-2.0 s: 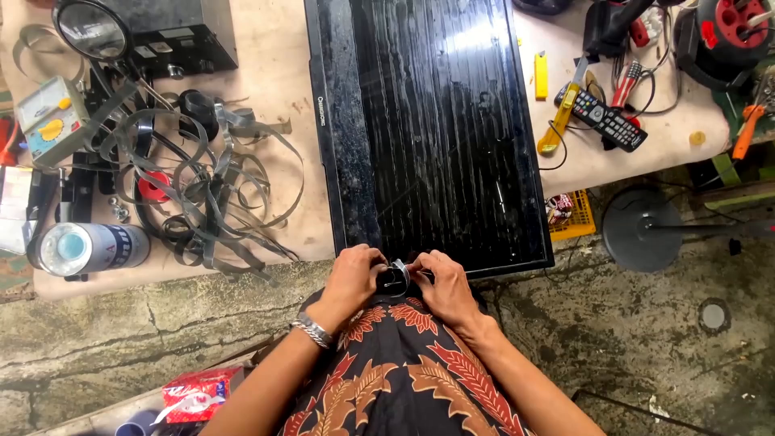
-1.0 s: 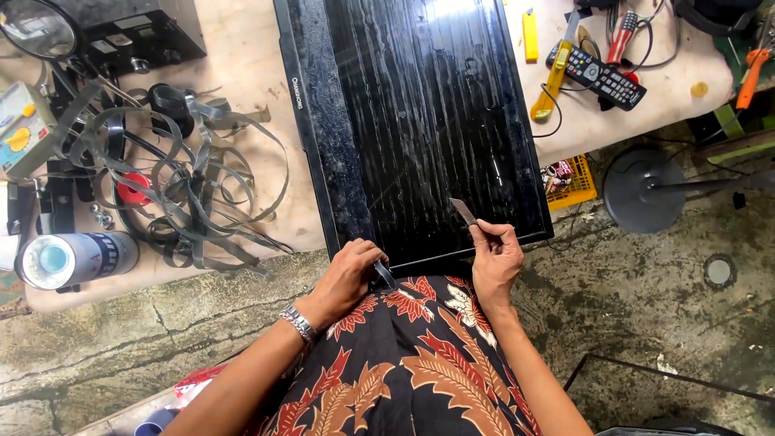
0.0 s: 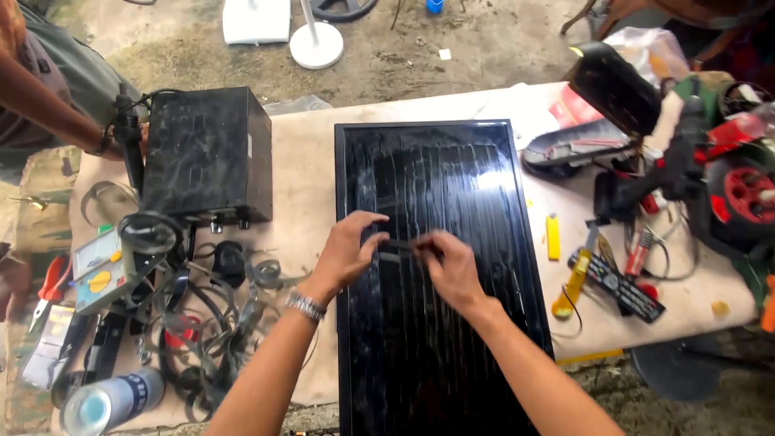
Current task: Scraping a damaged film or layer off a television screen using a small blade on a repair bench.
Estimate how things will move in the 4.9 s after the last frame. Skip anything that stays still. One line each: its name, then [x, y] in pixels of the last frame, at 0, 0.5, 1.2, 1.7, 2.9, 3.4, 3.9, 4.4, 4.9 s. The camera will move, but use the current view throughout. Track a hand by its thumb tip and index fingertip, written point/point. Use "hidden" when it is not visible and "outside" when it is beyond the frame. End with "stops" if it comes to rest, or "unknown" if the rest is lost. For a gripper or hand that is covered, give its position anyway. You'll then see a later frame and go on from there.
small metal blade: [401, 246] [374, 151] [371, 145] [369, 147] [370, 147] [372, 153] [377, 185] [382, 229] [376, 267]
curled gray film strip: hidden hidden hidden hidden hidden hidden [371, 179] [370, 218] [368, 243]
left hand: [383, 234]/[389, 218] [366, 151]/[369, 148] [360, 142]/[360, 142] [359, 146]/[357, 147] [360, 147]/[358, 149] [357, 153]/[357, 154] [364, 189]/[359, 190] [360, 232]/[360, 229] [356, 270]/[355, 265]
right hand: [419, 250]/[412, 248] [379, 149]/[378, 141] [377, 143]/[376, 136] [379, 146]/[373, 140] [381, 146]/[376, 145] [382, 153]/[375, 153] [387, 188]/[380, 185] [389, 235]/[384, 233] [385, 271]/[382, 269]

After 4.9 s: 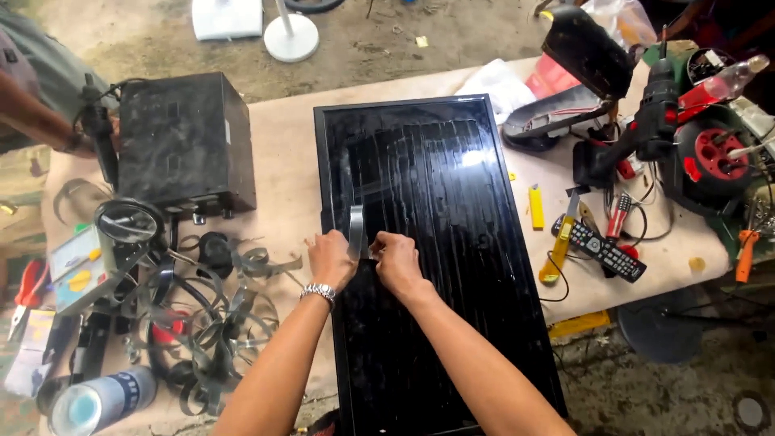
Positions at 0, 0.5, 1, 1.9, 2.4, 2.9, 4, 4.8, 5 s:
small metal blade: [366, 252] [376, 305] [378, 351] [385, 411] [387, 429] hidden [486, 371] [558, 315] [564, 298]
curled gray film strip: [356, 229] [364, 283] [370, 285] [376, 307] [376, 317] [374, 318] [141, 399] hidden hidden
left hand: [346, 256]/[344, 251] [355, 310]/[356, 314] [375, 347]/[370, 350] [381, 410]/[370, 414] [379, 417]/[371, 424] [395, 410]/[397, 423] [160, 400]/[135, 395] [363, 371]/[338, 359] [360, 354]/[342, 355]
right hand: [375, 255]/[372, 254] [384, 309]/[379, 309] [394, 354]/[387, 352] [402, 411]/[397, 414] [401, 427]/[398, 430] [546, 413]/[541, 417] [499, 398]/[500, 380] [563, 329]/[562, 325] [567, 312]/[567, 309]

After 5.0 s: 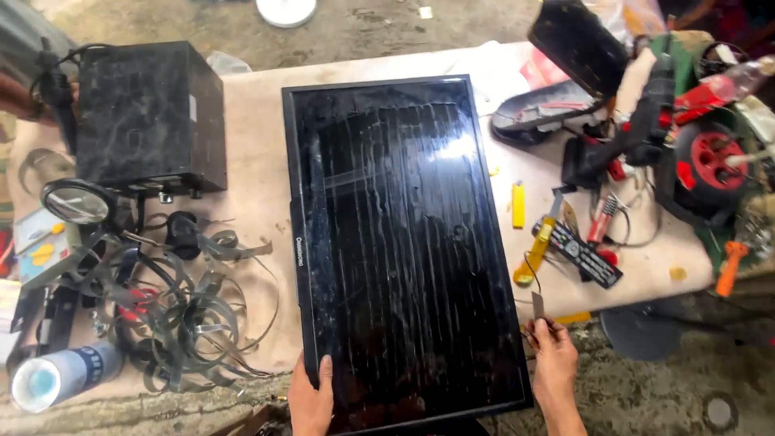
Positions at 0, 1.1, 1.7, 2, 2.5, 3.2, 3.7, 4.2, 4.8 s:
small metal blade: [538, 306] [340, 286] [388, 217] [398, 127] [398, 132] [403, 198] [412, 255] [418, 317] [424, 402]
left hand: [324, 353]/[309, 350] [330, 290]/[333, 277] [377, 217]/[378, 215] [389, 126]/[388, 124] [387, 133]/[387, 132] [396, 198]/[394, 198] [403, 257]/[398, 257] [411, 317]/[405, 316] [411, 390]/[414, 385]
right hand: [539, 321]/[539, 318] [349, 289]/[347, 283] [397, 221]/[391, 214] [408, 124]/[405, 116] [410, 130]/[404, 128] [416, 197]/[411, 198] [425, 258]/[422, 259] [430, 323]/[429, 324] [441, 408]/[442, 406]

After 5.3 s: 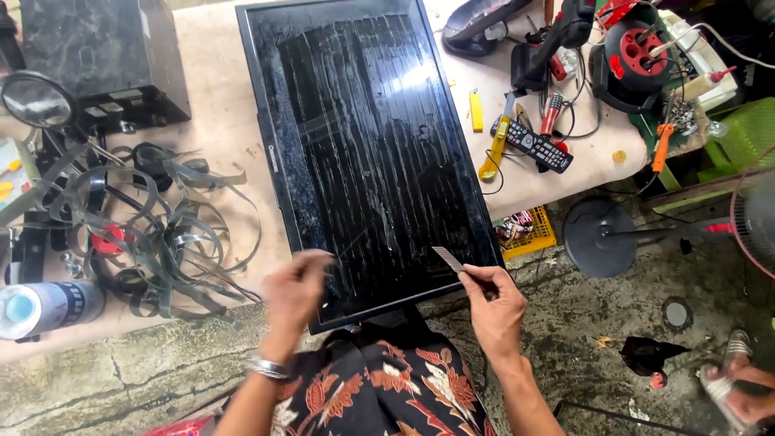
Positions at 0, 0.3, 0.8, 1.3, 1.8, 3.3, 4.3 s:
small metal blade: [449, 259] [442, 233] [450, 190] [406, 204] [408, 206] [434, 203] [337, 89]
small film scrap: hidden hidden [357, 223] [198, 229] hidden hidden hidden
left hand: [322, 265]/[328, 254] [327, 213]/[326, 198] [334, 206]/[335, 213] [254, 231]/[236, 224] [399, 211]/[398, 204] [326, 249]/[328, 246] [331, 93]/[330, 90]
right hand: [462, 277]/[464, 270] [453, 247]/[458, 242] [463, 199]/[466, 195] [419, 202]/[417, 198] [417, 204]/[416, 202] [449, 209]/[444, 203] [349, 87]/[339, 80]

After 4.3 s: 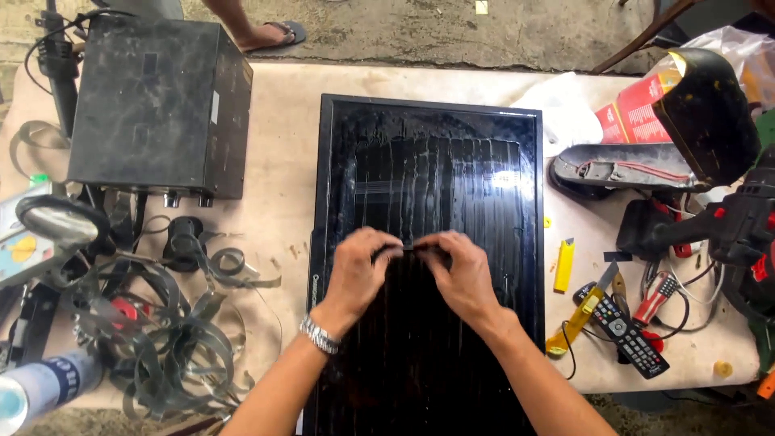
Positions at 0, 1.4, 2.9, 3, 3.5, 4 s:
small metal blade: [408, 248] [389, 309] outside [414, 409] [404, 157] [401, 175]
left hand: [400, 248]/[400, 244] [386, 306]/[372, 310] outside outside/[251, 400] [388, 156]/[392, 153] [387, 170]/[386, 170]
right hand: [423, 253]/[415, 244] [405, 315]/[400, 316] outside [436, 427]/[433, 414] [421, 158]/[418, 151] [418, 180]/[413, 175]

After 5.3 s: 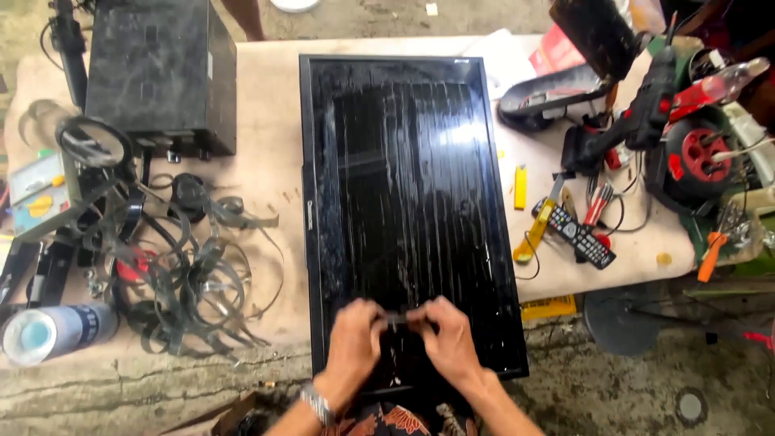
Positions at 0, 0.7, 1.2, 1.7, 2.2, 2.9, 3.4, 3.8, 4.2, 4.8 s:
small metal blade: [397, 319] [381, 99] [388, 174] [397, 291] [378, 302] [391, 88] [395, 149] [402, 221] [409, 314] [443, 347]
left hand: [378, 319]/[381, 318] [371, 101]/[370, 100] [379, 174]/[376, 176] [392, 288]/[382, 281] [294, 325]/[296, 323] [380, 89]/[380, 86] [383, 150]/[381, 152] [391, 221]/[388, 223] [394, 314]/[393, 317] [407, 391]/[411, 342]
right hand: [419, 317]/[410, 318] [395, 100]/[390, 97] [404, 173]/[401, 172] [411, 291]/[409, 287] [398, 316]/[400, 309] [407, 87]/[401, 81] [413, 149]/[410, 149] [420, 221]/[416, 223] [425, 318]/[422, 321] [454, 365]/[457, 356]

